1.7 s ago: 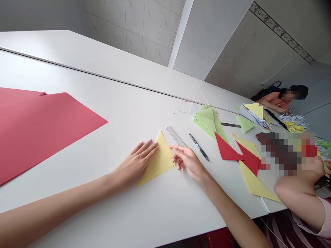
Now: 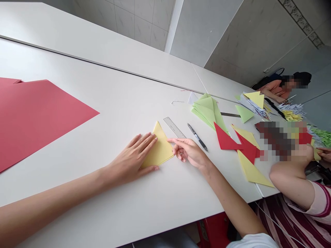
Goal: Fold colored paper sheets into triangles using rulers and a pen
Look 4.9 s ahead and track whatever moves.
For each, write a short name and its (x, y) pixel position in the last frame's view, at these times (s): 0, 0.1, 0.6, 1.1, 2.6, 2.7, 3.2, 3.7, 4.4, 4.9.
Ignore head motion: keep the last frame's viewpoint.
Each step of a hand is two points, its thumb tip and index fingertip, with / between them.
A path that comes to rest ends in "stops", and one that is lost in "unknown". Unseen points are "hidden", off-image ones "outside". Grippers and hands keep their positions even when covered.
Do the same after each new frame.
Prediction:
folded yellow paper sheet: (159, 149) (159, 149) (159, 149) (160, 148) (139, 152) (139, 153) (149, 154) (150, 153) (148, 155) (147, 154)
left hand: (158, 170)/(158, 139) (158, 170)/(158, 139) (159, 170)/(159, 139) (159, 167)/(160, 138) (135, 137)/(137, 120) (138, 145)/(144, 126) (136, 167)/(136, 142) (125, 163)/(136, 144) (128, 175)/(134, 146) (126, 171)/(128, 141)
right hand: (174, 140)/(166, 140) (174, 139)/(167, 140) (173, 140)/(166, 140) (180, 149)/(178, 153) (140, 157)/(142, 137) (139, 160)/(142, 139) (158, 159)/(164, 135) (169, 155)/(169, 136) (168, 159)/(168, 137) (166, 159)/(166, 136)

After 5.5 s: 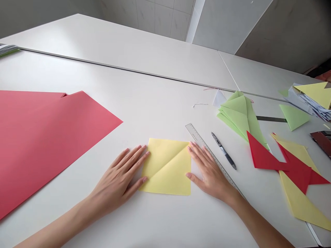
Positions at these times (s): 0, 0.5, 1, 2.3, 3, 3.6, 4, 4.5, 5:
folded yellow paper sheet: (167, 167) (167, 168) (169, 167) (170, 161) (169, 163) (172, 189) (171, 191) (176, 192) (181, 185)
left hand: (147, 179)/(150, 153) (142, 184)/(154, 166) (156, 203)/(166, 179) (160, 199)/(170, 175) (160, 199)/(167, 175) (170, 169)/(172, 153) (176, 165)/(164, 169) (174, 171)/(162, 173) (179, 166)/(169, 172)

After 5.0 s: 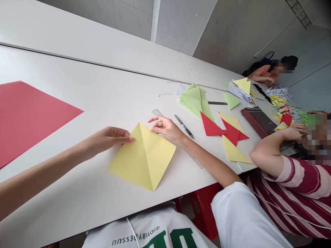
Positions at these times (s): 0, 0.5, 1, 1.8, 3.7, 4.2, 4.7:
folded yellow paper sheet: (144, 156) (147, 153) (147, 153) (142, 156) (142, 138) (144, 138) (140, 143)
left hand: (138, 139)/(132, 149) (137, 144)/(134, 146) (135, 142)/(134, 145) (135, 147)/(140, 141) unknown
right hand: (151, 130)/(149, 124) (149, 131)/(148, 124) (148, 129)/(147, 125) (147, 131)/(142, 128) (170, 152)/(167, 152) (172, 151)/(168, 150) (172, 150)/(168, 150)

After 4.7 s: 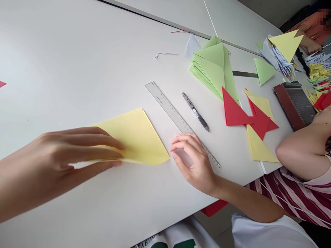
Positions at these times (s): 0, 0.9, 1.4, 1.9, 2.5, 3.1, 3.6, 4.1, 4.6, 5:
folded yellow paper sheet: (123, 145) (105, 171) (96, 170) (118, 169) (140, 167) (141, 176) (141, 178) (129, 196) (119, 190) (120, 195)
right hand: (177, 153)/(171, 154) (153, 180)/(157, 181) (139, 172)/(145, 170) (144, 156)/(153, 155) (150, 135)/(151, 130) (149, 134)/(150, 130) (151, 142)/(154, 128) (157, 167)/(117, 171) (145, 169)/(114, 167) (141, 210)/(126, 171)

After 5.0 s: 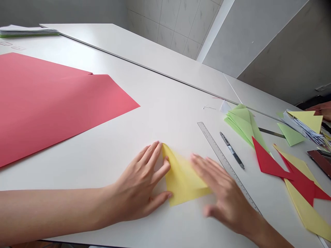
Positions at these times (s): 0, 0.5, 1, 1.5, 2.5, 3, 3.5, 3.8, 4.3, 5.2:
folded yellow paper sheet: (182, 179) (193, 168) (194, 161) (191, 160) (204, 157) (204, 154) (202, 159) stops
clear plastic ruler: (226, 164) (229, 179) (262, 204) (195, 196) (200, 179) (198, 183) (178, 197) (179, 205) (201, 198) (168, 198)
left hand: (170, 191)/(167, 165) (169, 173)/(170, 153) (176, 170)/(171, 151) (172, 181)/(185, 169) (179, 186)/(196, 168) (179, 220)/(206, 191) (189, 246)/(198, 223) (184, 245)/(202, 234) (184, 189)/(205, 192) outside/(208, 235)
right hand: (200, 195)/(193, 161) (226, 240)/(239, 198) outside/(278, 240) (211, 213)/(208, 185) (209, 134)/(210, 129) (210, 134)/(211, 127) (210, 133)/(211, 127) (209, 132)/(211, 125) (206, 135)/(206, 129) (207, 135)/(208, 136)

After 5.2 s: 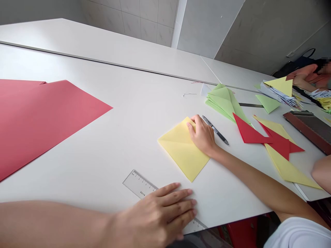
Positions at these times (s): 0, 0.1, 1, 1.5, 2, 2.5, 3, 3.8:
clear plastic ruler: (155, 196) (152, 198) (190, 187) (193, 188) (191, 185) (187, 181) (183, 176) (185, 176)
left hand: (184, 236)/(198, 218) (186, 241)/(203, 222) (174, 182)/(193, 180) (173, 182)/(193, 176) (169, 176)/(188, 171) (163, 179)/(180, 165) stops

